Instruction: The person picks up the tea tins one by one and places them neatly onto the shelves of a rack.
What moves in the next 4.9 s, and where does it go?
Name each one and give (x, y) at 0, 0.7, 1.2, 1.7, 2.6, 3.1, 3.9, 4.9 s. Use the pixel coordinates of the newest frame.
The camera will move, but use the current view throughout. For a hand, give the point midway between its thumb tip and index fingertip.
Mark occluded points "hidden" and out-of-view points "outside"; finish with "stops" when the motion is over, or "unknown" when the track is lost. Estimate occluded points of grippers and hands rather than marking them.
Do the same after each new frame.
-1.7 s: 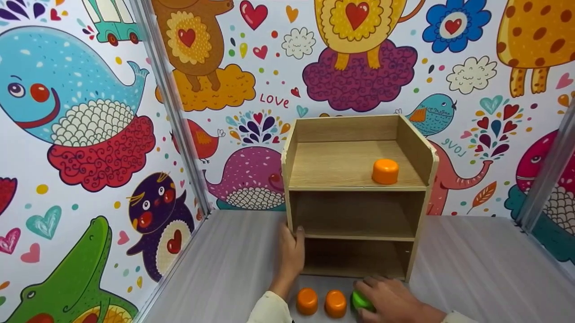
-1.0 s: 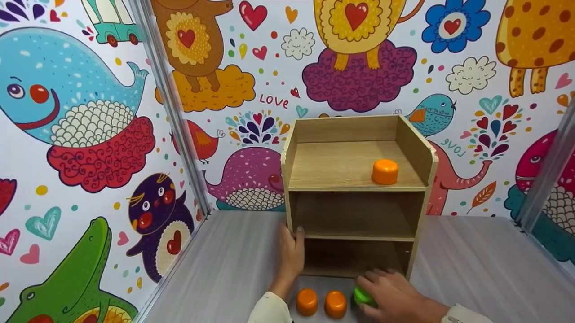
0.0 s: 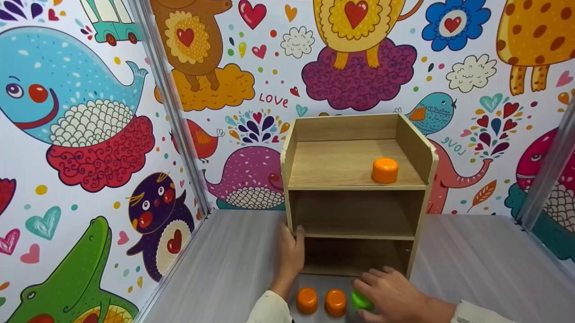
green tea tin: (362, 300) (362, 293) (364, 286) (366, 282) (367, 264) (368, 254) (371, 235) (376, 196)
right hand: (355, 304) (355, 299) (354, 290) (357, 286) (357, 268) (358, 257) (359, 238) (363, 197)

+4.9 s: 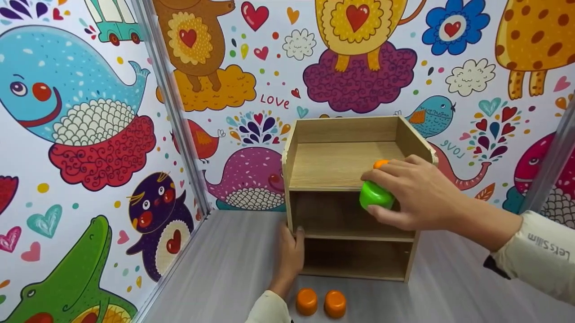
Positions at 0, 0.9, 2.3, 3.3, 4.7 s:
green tea tin: (376, 196) (373, 162) (362, 153) (359, 161) (357, 171)
right hand: (364, 198) (362, 165) (352, 155) (350, 164) (348, 172)

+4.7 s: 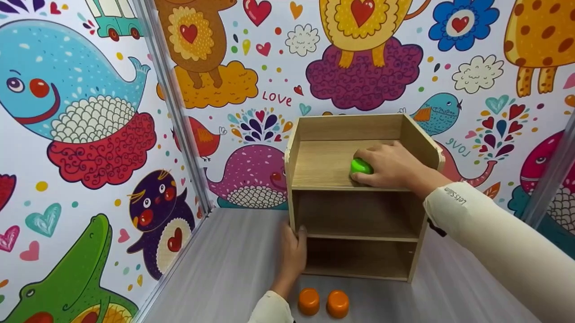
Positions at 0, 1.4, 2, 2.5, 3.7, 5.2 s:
right hand: (352, 171) (355, 166) (361, 160) (368, 158) (376, 199) (346, 264)

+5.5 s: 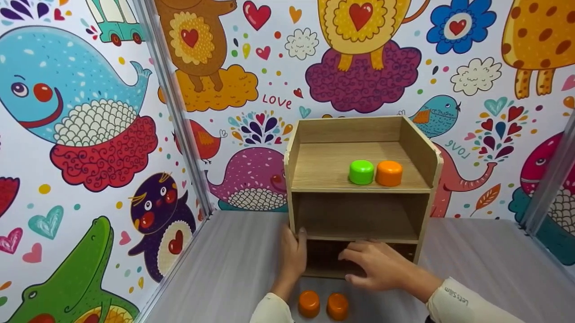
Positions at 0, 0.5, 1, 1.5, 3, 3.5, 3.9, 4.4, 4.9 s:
orange tea tin: (338, 306) (338, 306) (338, 306) (339, 306) (338, 306) (339, 306) (345, 306) (349, 304) (345, 294)
right hand: (342, 273) (337, 287) (336, 300) (334, 308) (329, 312) (330, 311) (337, 311) (342, 309) (338, 300)

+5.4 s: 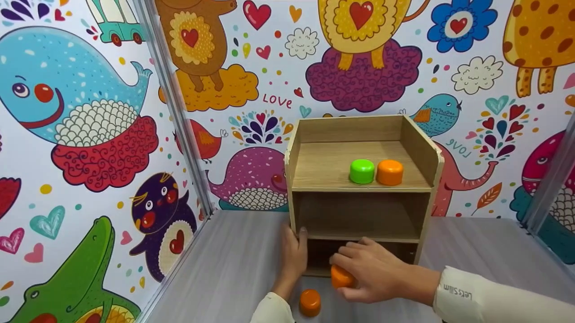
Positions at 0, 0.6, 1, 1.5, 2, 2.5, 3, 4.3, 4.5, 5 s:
orange tea tin: (343, 276) (346, 247) (346, 227) (346, 203) (347, 178) (344, 164) (341, 163) (340, 164) (341, 166) (343, 168)
right hand: (334, 281) (335, 251) (335, 232) (334, 206) (336, 183) (335, 169) (331, 167) (331, 168) (332, 169) (334, 172)

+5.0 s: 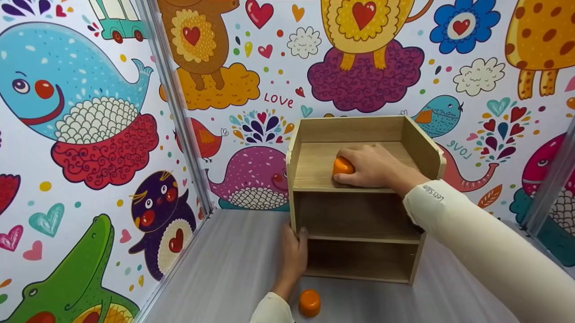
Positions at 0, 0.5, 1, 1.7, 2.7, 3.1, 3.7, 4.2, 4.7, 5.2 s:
right hand: (335, 172) (336, 175) (335, 175) (336, 175) (338, 168) (345, 160) (353, 175) (362, 202) (359, 236) (348, 264)

